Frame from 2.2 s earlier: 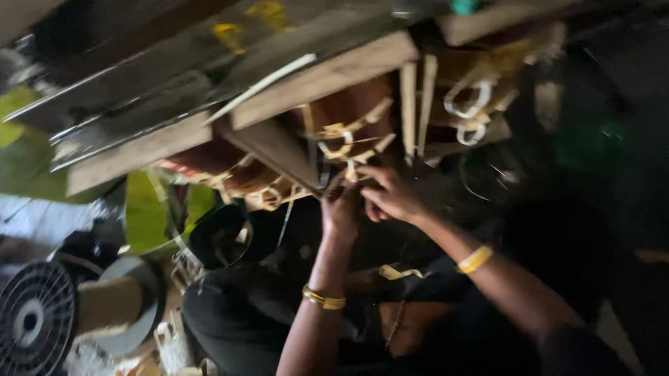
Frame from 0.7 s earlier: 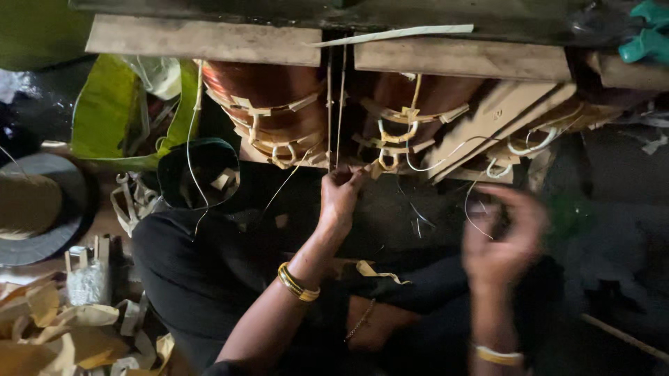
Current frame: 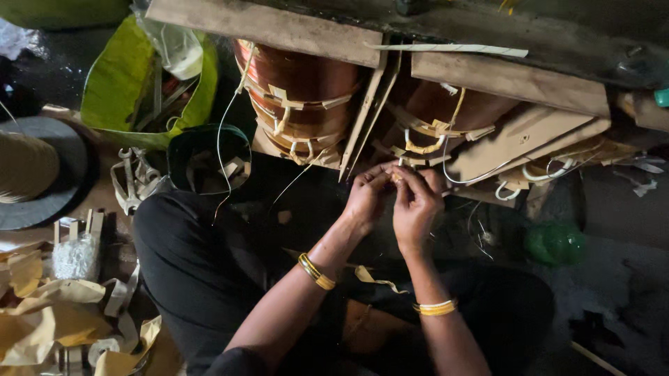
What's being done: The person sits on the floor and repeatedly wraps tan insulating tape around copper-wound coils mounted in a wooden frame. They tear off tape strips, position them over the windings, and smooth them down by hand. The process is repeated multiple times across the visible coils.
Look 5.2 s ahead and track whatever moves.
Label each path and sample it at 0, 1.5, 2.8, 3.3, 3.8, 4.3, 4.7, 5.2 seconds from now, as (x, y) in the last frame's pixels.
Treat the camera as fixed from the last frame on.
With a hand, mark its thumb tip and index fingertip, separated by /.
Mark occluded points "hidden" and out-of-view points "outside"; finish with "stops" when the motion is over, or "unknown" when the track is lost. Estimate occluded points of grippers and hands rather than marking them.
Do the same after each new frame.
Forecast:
long tan insulating tape strip: hidden hidden hidden outside (146, 292) (332, 268) (454, 287) (487, 332)
left hand: (390, 171)/(401, 163) (396, 174)/(391, 165) (343, 261)/(342, 234) (81, 332)/(92, 313) (136, 317)/(135, 301) (299, 272)/(307, 263) (421, 256)/(423, 256) (449, 292)/(464, 293)
right hand: (399, 177)/(398, 165) (399, 205)/(400, 190) unknown

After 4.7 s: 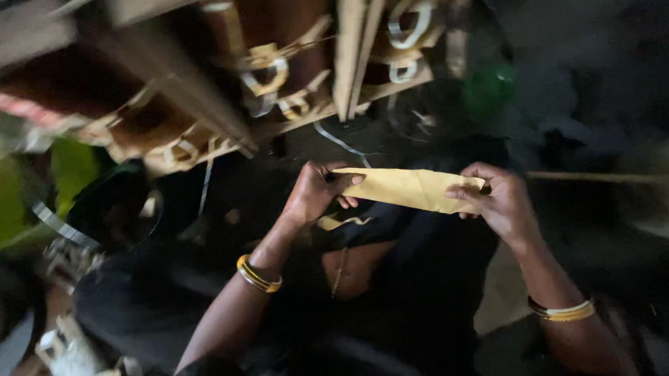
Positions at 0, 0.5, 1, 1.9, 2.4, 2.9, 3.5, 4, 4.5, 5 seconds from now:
long tan insulating tape strip: (408, 189) (463, 207) (472, 214) (452, 205) (356, 213) (356, 184) (368, 199) (393, 182) (445, 117) (413, 56)
left hand: (360, 180)/(365, 178) (410, 194)/(424, 187) (415, 198)/(424, 196) (370, 212)/(379, 208) (303, 233)/(316, 234) (312, 223)/(325, 205) (372, 145)/(375, 132) (390, 133)/(390, 116) (407, 63)/(395, 33) (392, 67)/(380, 45)
right hand: (448, 192)/(453, 188) (527, 222)/(522, 213) (539, 229)/(523, 222) (533, 195)/(531, 191) (475, 115)/(480, 76) (487, 110)/(488, 73) (426, 162)/(416, 139) (430, 132)/(427, 111) (434, 63)/(436, 67) (409, 57)/(411, 45)

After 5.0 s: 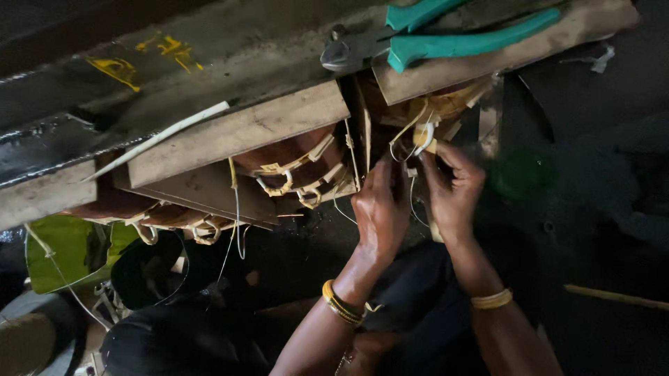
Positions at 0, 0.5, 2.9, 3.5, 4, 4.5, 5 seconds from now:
long tan insulating tape strip: (428, 157) (425, 159) hidden hidden hidden hidden (440, 167)
left hand: (402, 170)/(390, 152) (406, 163)/(398, 167) (444, 143)/(446, 143) (450, 154)/(442, 153) (416, 148)/(418, 156) (421, 158)/(427, 177) (414, 160)/(410, 150)

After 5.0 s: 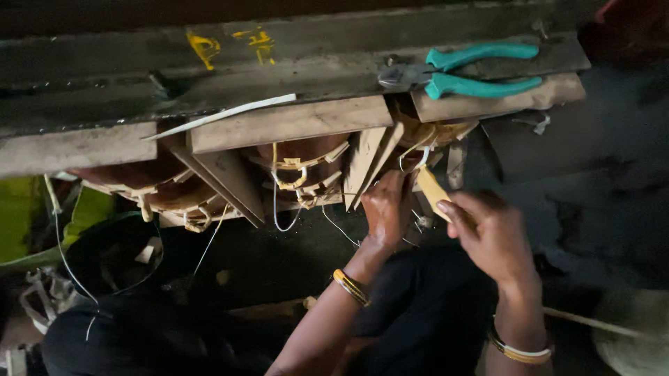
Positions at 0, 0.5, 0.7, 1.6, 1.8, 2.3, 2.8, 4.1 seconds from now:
long tan insulating tape strip: (434, 192) (427, 185) (435, 170) (446, 155) (445, 145) (388, 170) (382, 169) (429, 184)
left hand: (407, 183)/(406, 173) (410, 173)/(403, 164) (412, 170)/(403, 169) (408, 178)/(401, 165) (410, 190)/(409, 174) (423, 181)/(412, 160) (420, 180)/(411, 163) (411, 176)/(405, 164)
right hand: (442, 205)/(445, 204) (454, 172)/(442, 164) (432, 183)/(423, 164) (422, 161)/(423, 156) (423, 157)/(425, 154) (431, 157)/(423, 148) (437, 159)/(430, 147) (436, 167)/(427, 174)

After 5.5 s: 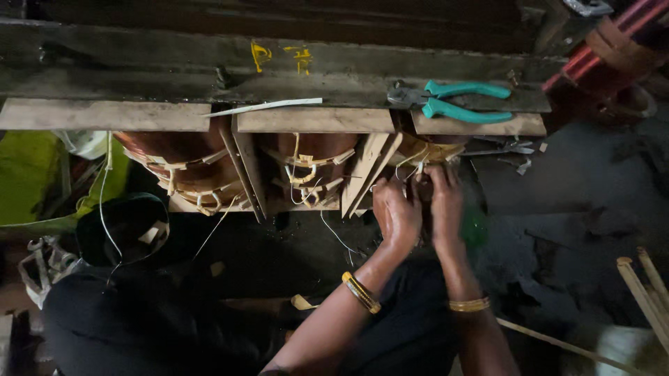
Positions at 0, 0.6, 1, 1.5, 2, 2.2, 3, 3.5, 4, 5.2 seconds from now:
long tan insulating tape strip: (420, 178) (443, 188) (435, 186) (418, 187) (408, 183) (408, 182) (422, 195) (418, 205) (421, 224) (409, 191)
left hand: (410, 185)/(406, 177) (414, 181)/(407, 175) (411, 191)/(409, 178) (415, 189)/(413, 179) (415, 186)/(413, 177) (414, 190)/(411, 173) (418, 193)/(410, 191) (412, 206)/(412, 199) (417, 221)/(425, 221) (388, 194)/(396, 185)
right hand: (433, 179)/(428, 169) (438, 197)/(439, 186) (435, 186)/(434, 187) (435, 199)/(425, 188) (432, 192)/(418, 179) (428, 192)/(416, 175) (431, 184)/(413, 170) (427, 195)/(404, 187) (426, 193)/(410, 187) (454, 224)/(466, 204)

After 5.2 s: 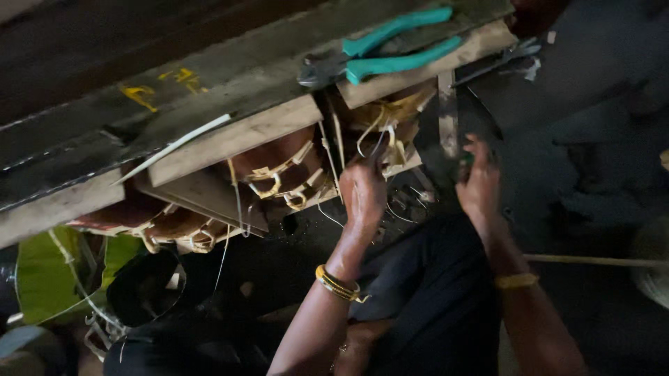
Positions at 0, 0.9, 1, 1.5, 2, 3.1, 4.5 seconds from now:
long tan insulating tape strip: (396, 153) (404, 150) (405, 150) (396, 144) (388, 148) (399, 133) (396, 141)
left hand: (376, 163)/(381, 151) (387, 171)/(386, 155) (389, 173)/(387, 151) (389, 165)/(385, 140) (400, 161)/(378, 146) (399, 137)/(403, 134) (381, 162)/(378, 144)
right hand: (462, 167)/(467, 142) (461, 170)/(463, 146) (427, 168)/(427, 160) (396, 161)/(391, 156) (397, 153)/(395, 149) (420, 141)/(395, 141) (410, 170)/(417, 149)

